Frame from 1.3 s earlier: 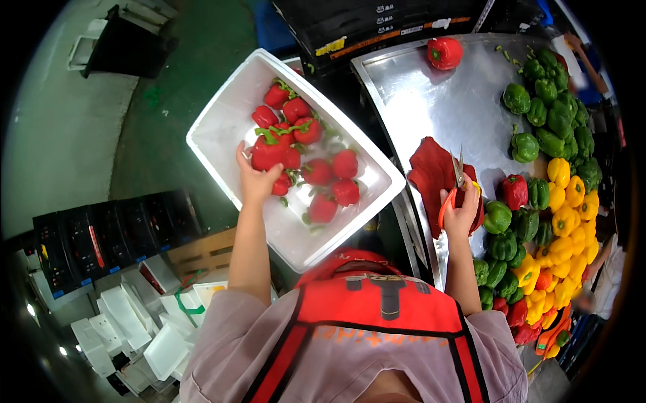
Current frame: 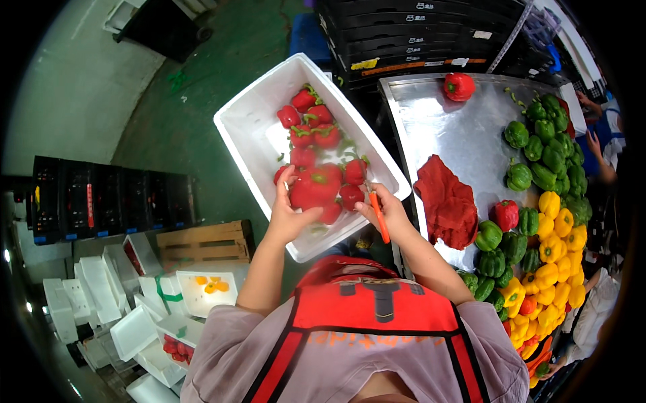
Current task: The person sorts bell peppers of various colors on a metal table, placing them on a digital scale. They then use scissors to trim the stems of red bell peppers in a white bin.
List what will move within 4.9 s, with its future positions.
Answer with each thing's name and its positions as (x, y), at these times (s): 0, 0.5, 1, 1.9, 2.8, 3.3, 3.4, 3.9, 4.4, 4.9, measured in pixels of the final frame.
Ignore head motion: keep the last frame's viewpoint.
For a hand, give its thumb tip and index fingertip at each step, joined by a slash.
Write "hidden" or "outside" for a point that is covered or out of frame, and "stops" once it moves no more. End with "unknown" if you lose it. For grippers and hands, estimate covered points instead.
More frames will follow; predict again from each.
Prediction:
orange-handled scissors: (376, 205) (413, 194) (511, 192) (449, 202) (380, 217) (376, 220) (370, 221) (423, 207) (521, 207) (446, 202)
red bell pepper: (316, 188) (388, 189) (497, 189) (483, 147) stops
red bell pepper: (283, 175) (283, 175) (283, 175) (303, 171) (337, 181) (333, 185) (327, 190) (395, 207) (501, 202) (494, 186)
left hand: (323, 212)/(295, 167) (338, 198)/(337, 186) (272, 166)/(265, 167) (305, 171)/(293, 156) (311, 174)/(347, 160) (310, 182)/(338, 169) (307, 188)/(330, 176) (382, 200)/(386, 184) (300, 171)/(287, 160) (334, 183)/(316, 179)
right hand: (355, 212)/(362, 188) (385, 195)/(406, 168) (497, 191)/(518, 183) (436, 207)/(454, 189) (372, 237)/(382, 209) (375, 227)/(378, 213) (372, 228)/(373, 217) (410, 209)/(411, 185) (505, 203)/(528, 201) (429, 209)/(453, 190)

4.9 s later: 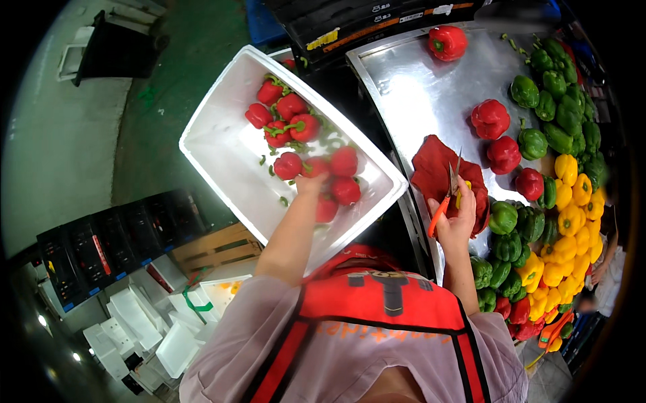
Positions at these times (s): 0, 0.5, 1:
orange-handled scissors: (451, 191) (439, 184) (449, 188)
left hand: (326, 171)/(307, 169) (289, 153)/(268, 153) (265, 157)/(275, 148)
right hand: (432, 202)/(458, 177) (426, 194)/(444, 173) (427, 195)/(447, 174)

